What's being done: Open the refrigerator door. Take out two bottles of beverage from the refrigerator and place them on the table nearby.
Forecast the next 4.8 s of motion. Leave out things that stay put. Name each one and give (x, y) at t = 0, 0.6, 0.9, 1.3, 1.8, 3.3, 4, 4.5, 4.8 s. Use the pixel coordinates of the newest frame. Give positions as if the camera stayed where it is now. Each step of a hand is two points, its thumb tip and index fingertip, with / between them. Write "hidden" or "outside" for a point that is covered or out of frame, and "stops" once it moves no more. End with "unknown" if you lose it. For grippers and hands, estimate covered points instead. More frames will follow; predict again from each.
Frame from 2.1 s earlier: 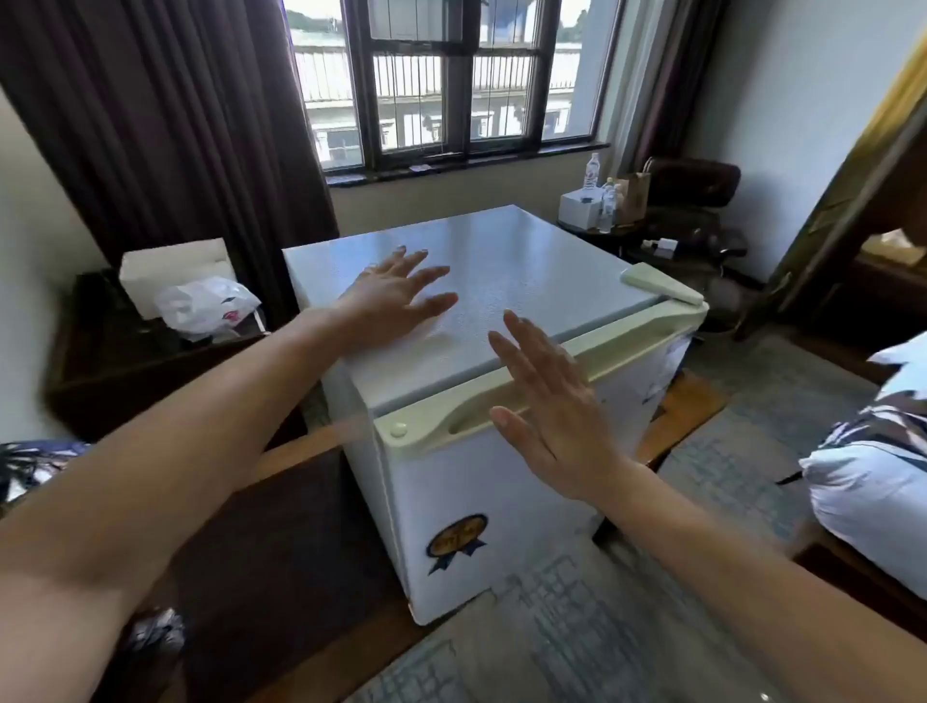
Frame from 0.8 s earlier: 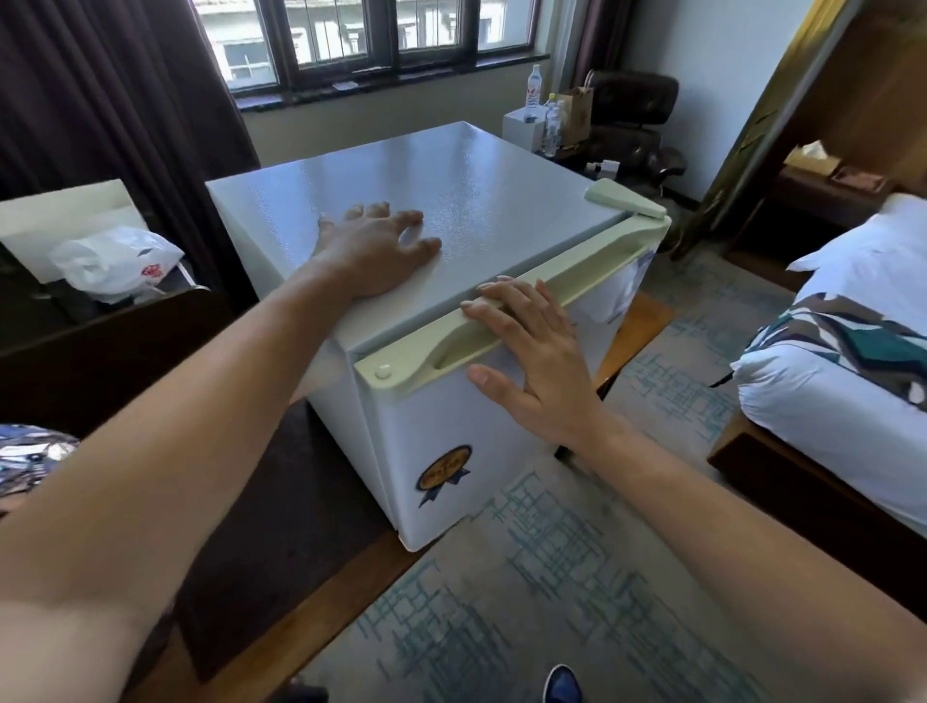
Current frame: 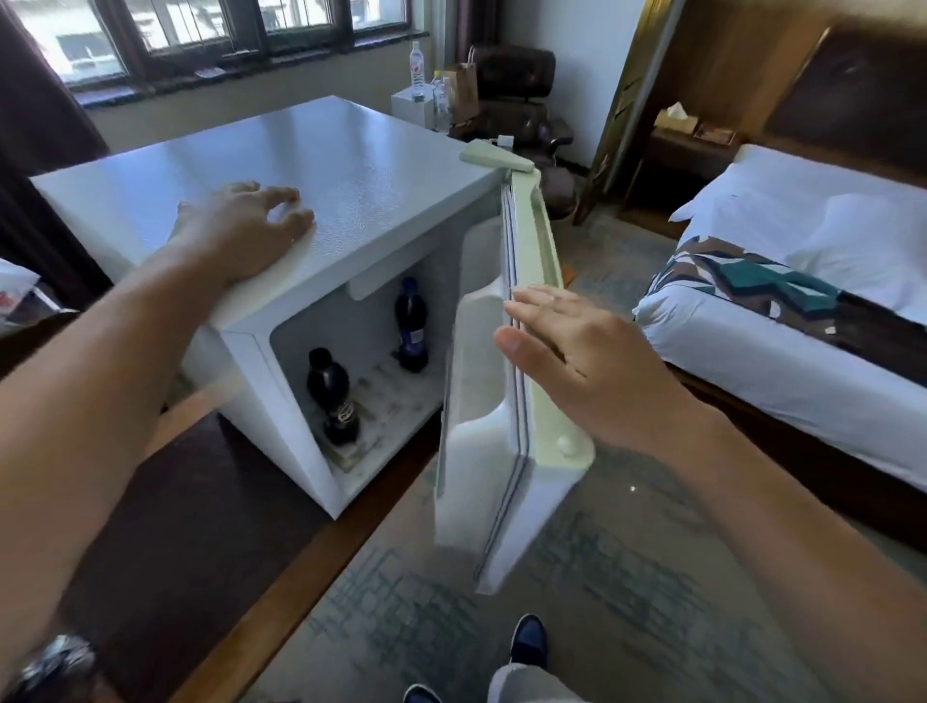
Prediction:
white refrigerator door: (507, 384) (614, 370) (647, 345) (638, 312) (640, 310) (588, 313) stops
left hand: (306, 208)/(291, 192) (306, 207)/(291, 192) (308, 207)/(293, 193) (308, 210)/(284, 178) (307, 211)/(277, 169) (428, 422)/(386, 377) (409, 405)/(366, 369) (384, 392)/(336, 375) (373, 388)/(321, 375)
right hand: (506, 329)/(505, 297) (595, 333)/(672, 269) (627, 294)/(706, 236) (645, 260)/(712, 207) (649, 238)/(708, 203) (533, 337)/(520, 287) (468, 335)/(464, 295) (438, 335)/(442, 298) (427, 327)/(435, 291)

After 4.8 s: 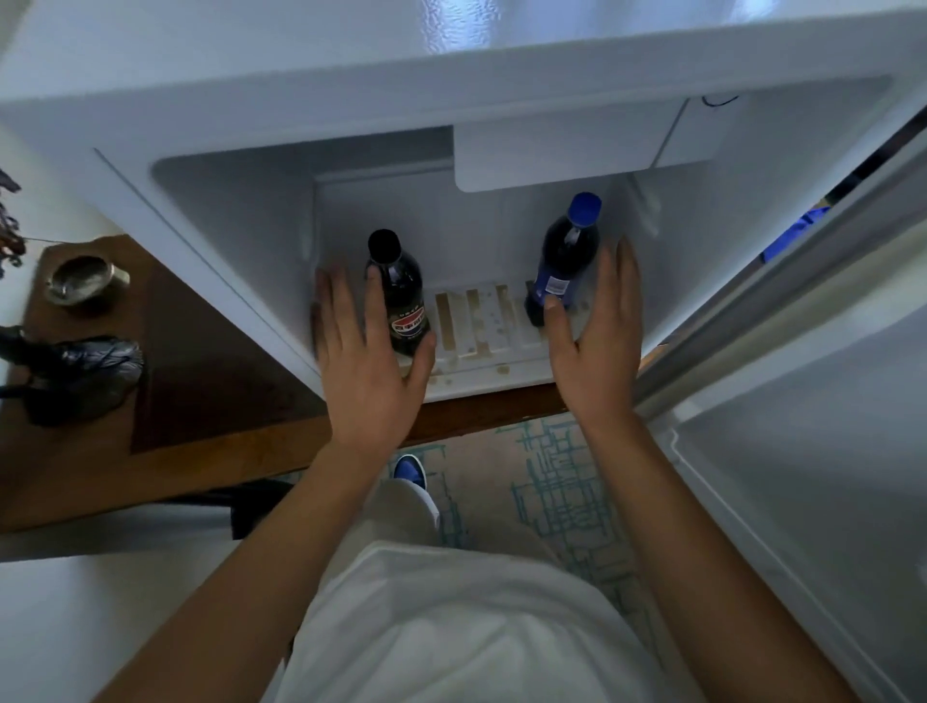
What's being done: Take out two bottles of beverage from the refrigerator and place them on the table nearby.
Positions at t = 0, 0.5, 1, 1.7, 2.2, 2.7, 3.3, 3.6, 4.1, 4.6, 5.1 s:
black-capped cola bottle: (400, 293) (400, 293) (401, 282) (404, 291) (412, 335) (282, 447) (149, 479) (141, 448) (143, 428) (157, 431) (149, 434)
blue-capped cola bottle: (563, 261) (563, 261) (566, 259) (568, 267) (545, 310) (439, 401) (298, 437) (264, 421) (240, 413) (246, 420) (233, 419)
left hand: (424, 326)/(367, 271) (422, 294)/(346, 243) (417, 285)/(366, 223) (424, 302)/(384, 246) (425, 346)/(377, 286) (249, 472)/(188, 389) (97, 489)/(39, 431) (105, 465)/(51, 411) (113, 446)/(65, 391) (121, 452)/(89, 394) (111, 457)/(75, 405)
right hand: (558, 291)/(612, 243) (555, 254)/(613, 220) (549, 256)/(606, 223) (543, 269)/(591, 239) (522, 322)/(568, 270) (414, 444)/(425, 356) (245, 467)/(269, 392) (225, 454)/(222, 383) (189, 444)/(190, 378) (183, 447)/(204, 381) (173, 436)/(195, 371)

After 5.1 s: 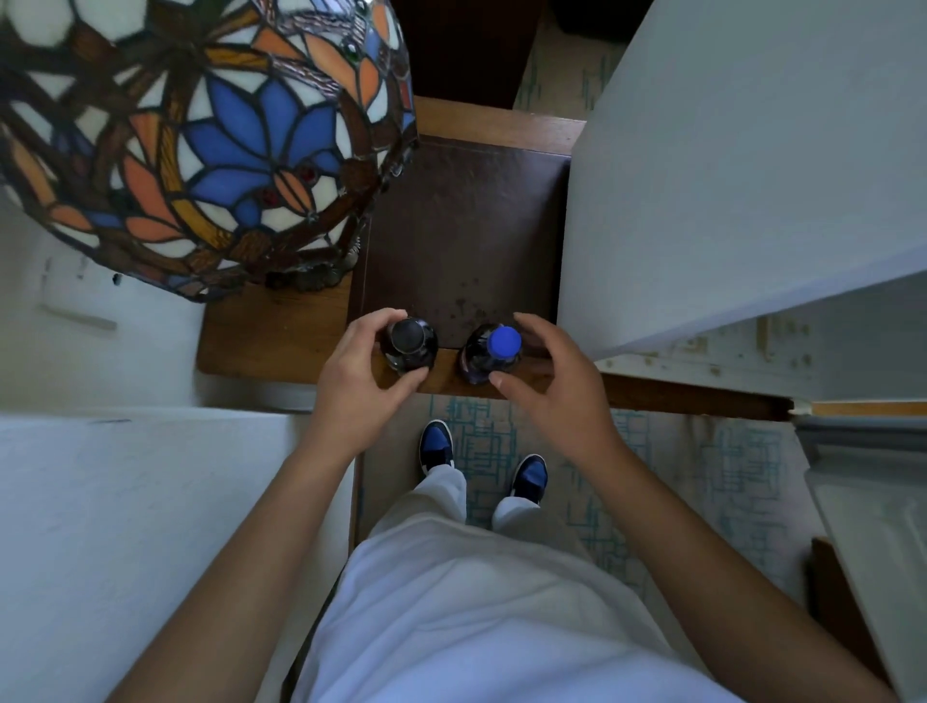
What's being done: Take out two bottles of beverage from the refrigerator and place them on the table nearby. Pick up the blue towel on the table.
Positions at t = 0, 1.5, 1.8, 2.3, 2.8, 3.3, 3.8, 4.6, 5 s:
blue-capped cola bottle: (490, 354) (469, 323) (469, 323) (469, 323) hidden hidden hidden hidden hidden
left hand: (423, 374)/(403, 317) outside/(740, 655) outside outside outside outside outside outside outside
right hand: (492, 376)/(514, 316) outside outside outside outside outside outside outside outside

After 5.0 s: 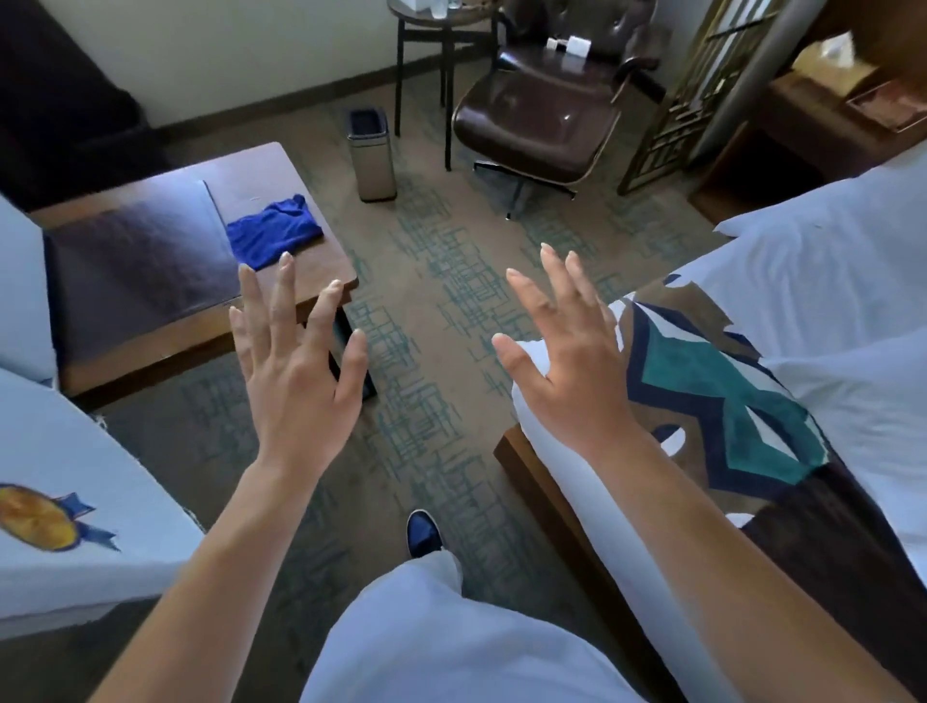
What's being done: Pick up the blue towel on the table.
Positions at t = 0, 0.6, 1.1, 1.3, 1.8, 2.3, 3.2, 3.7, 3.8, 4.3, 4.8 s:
blue towel: (274, 232) (274, 232) (274, 232) (274, 232) (274, 232) (270, 232) (206, 174) (113, 125) (96, 124) outside outside
left hand: (350, 328)/(330, 286) (283, 230)/(258, 203) (231, 208)/(205, 196) (214, 212)/(191, 201) (223, 213)/(201, 194) (249, 238)/(231, 217) (171, 179)/(167, 175) (63, 141)/(51, 131) (38, 142)/(30, 133) outside outside
right hand: (502, 331)/(513, 271) (386, 201)/(387, 164) (328, 178)/(322, 150) (303, 181)/(298, 153) (279, 205)/(282, 179) (289, 224)/(288, 197) (231, 168)/(229, 163) (147, 117)/(127, 102) (126, 111)/(103, 95) (5, 130)/outside outside

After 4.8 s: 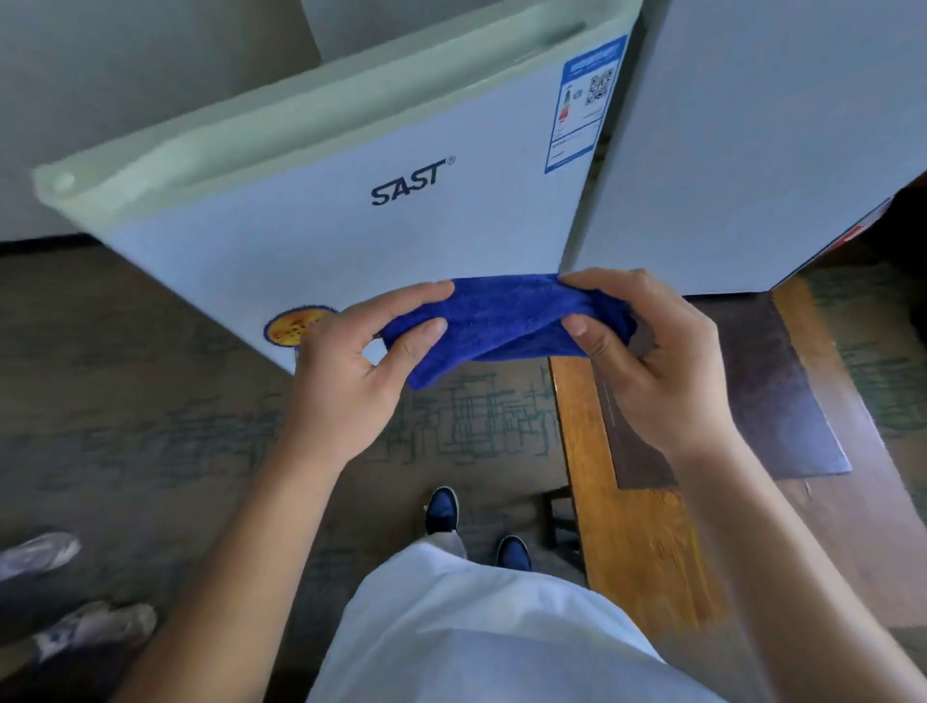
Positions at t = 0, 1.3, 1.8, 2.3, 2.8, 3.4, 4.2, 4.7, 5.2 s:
blue towel: (500, 320) (55, 393) outside outside outside outside outside outside outside
left hand: (437, 319)/(445, 282) outside outside outside outside outside outside outside outside
right hand: (573, 315)/(571, 278) (70, 360)/(52, 342) (8, 310)/outside outside outside outside outside outside outside

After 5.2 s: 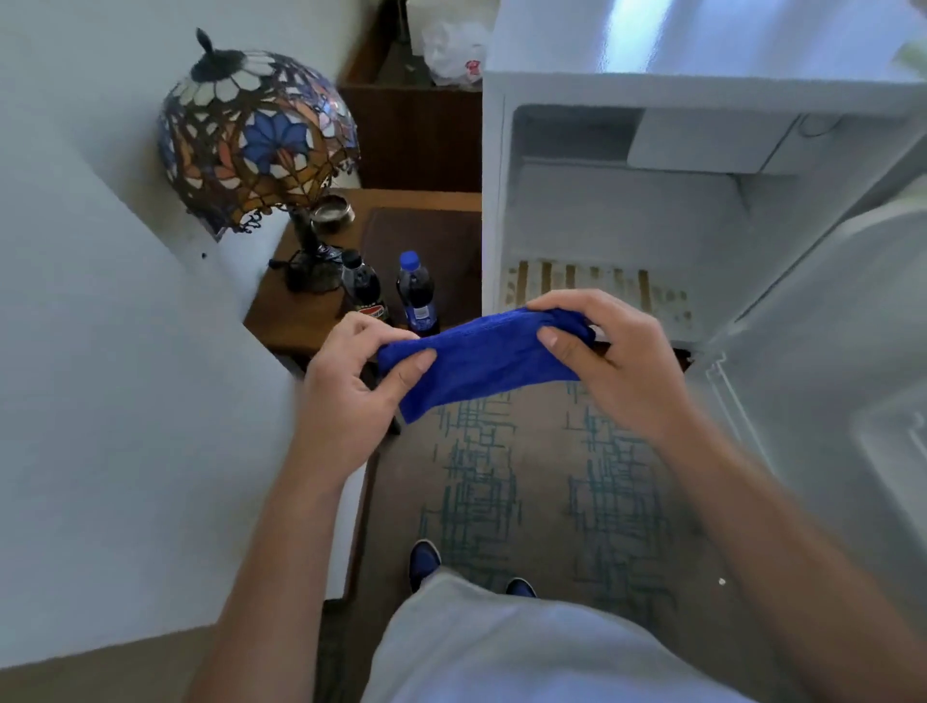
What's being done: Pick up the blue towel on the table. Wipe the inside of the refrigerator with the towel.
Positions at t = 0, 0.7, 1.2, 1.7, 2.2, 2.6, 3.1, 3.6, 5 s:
blue towel: (485, 357) (527, 279) (587, 266) (590, 264) (589, 272) (609, 293) (609, 289) (604, 283) (628, 297)
left hand: (425, 353)/(424, 345) (502, 235)/(506, 252) (571, 226)/(570, 240) (557, 242)/(561, 247) (558, 257)/(559, 261) (583, 274)/(575, 282) (585, 269)/(576, 273) (550, 255)/(549, 243) (516, 178)/(476, 115)
right hand: (547, 331)/(534, 302) (587, 286)/(590, 267) (634, 267)/(637, 250) (643, 248)/(638, 238) (629, 261)/(631, 250) (651, 284)/(655, 275) (643, 283)/(650, 275) (632, 271)/(632, 258) (605, 300)/(621, 287)

